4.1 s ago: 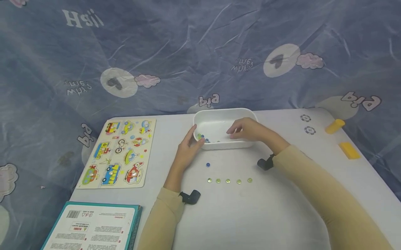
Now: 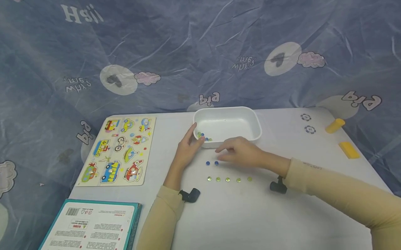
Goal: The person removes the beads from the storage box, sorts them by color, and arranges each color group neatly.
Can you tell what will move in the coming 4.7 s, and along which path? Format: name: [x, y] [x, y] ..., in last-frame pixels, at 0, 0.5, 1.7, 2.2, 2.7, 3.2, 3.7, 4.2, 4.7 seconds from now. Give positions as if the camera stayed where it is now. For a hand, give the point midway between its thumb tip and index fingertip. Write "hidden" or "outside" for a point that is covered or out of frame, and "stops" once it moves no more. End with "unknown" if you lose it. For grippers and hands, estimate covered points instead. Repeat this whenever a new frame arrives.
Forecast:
blue glass bead: hidden hidden hidden [214, 134] [222, 131] [228, 155] [225, 163] stops
right hand: [221, 156] [228, 136] [219, 144] [219, 136] [227, 133] [233, 159] [229, 166] [227, 164] [231, 141]

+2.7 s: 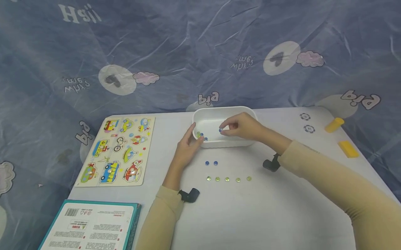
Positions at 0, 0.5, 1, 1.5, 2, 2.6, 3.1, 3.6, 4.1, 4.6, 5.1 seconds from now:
blue glass bead: [221, 131] [228, 155] [224, 163] stops
blue glass bead: hidden hidden hidden hidden hidden hidden hidden hidden hidden [216, 130] [234, 139]
right hand: [226, 132] [233, 159] [228, 166] [226, 164] [230, 141] [225, 138] [221, 142] [216, 143] [217, 142] [220, 132] [239, 143]

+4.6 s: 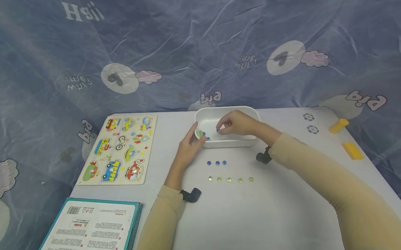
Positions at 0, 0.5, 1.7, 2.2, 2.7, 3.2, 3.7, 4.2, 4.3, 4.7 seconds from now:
blue glass bead: [218, 130] [236, 140] [232, 162] stops
right hand: [223, 132] [242, 143] [236, 165] [238, 148] [227, 136] [221, 143] [218, 143] [214, 143] [213, 143] [215, 139]

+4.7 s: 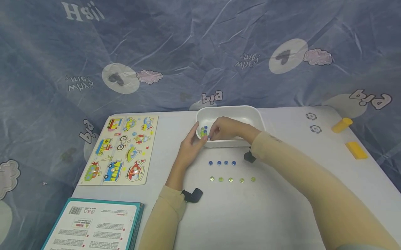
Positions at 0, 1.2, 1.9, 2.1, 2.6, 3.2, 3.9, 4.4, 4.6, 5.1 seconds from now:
blue glass bead: hidden [245, 154] [242, 163] stops
right hand: [217, 139] [251, 157] [247, 166] [247, 164] [247, 149] [229, 133] [212, 137] [209, 135] stops

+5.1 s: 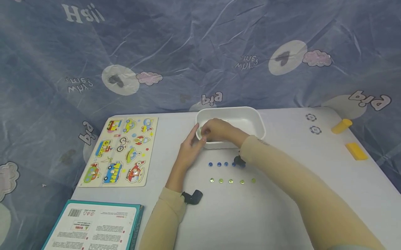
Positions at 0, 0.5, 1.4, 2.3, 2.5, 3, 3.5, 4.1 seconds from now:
yellow glass bead: hidden [224, 129] [265, 174] [266, 179] stops
right hand: [206, 137] [227, 130] [270, 174] [269, 181] [270, 182] [270, 182] [271, 166] [236, 132]

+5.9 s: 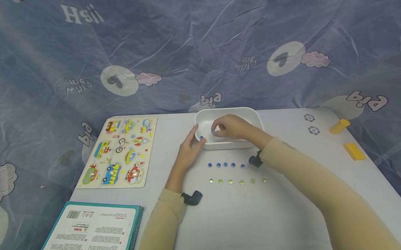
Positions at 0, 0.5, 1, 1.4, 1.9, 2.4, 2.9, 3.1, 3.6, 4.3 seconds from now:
blue glass bead: [213, 132] [236, 139] [254, 155] [252, 164] [253, 164] [253, 166] [253, 166] [253, 166] hidden hidden
right hand: [217, 133] [241, 142] [259, 158] [257, 166] [257, 167] [257, 162] [242, 138] [230, 136] [217, 140] [211, 142]

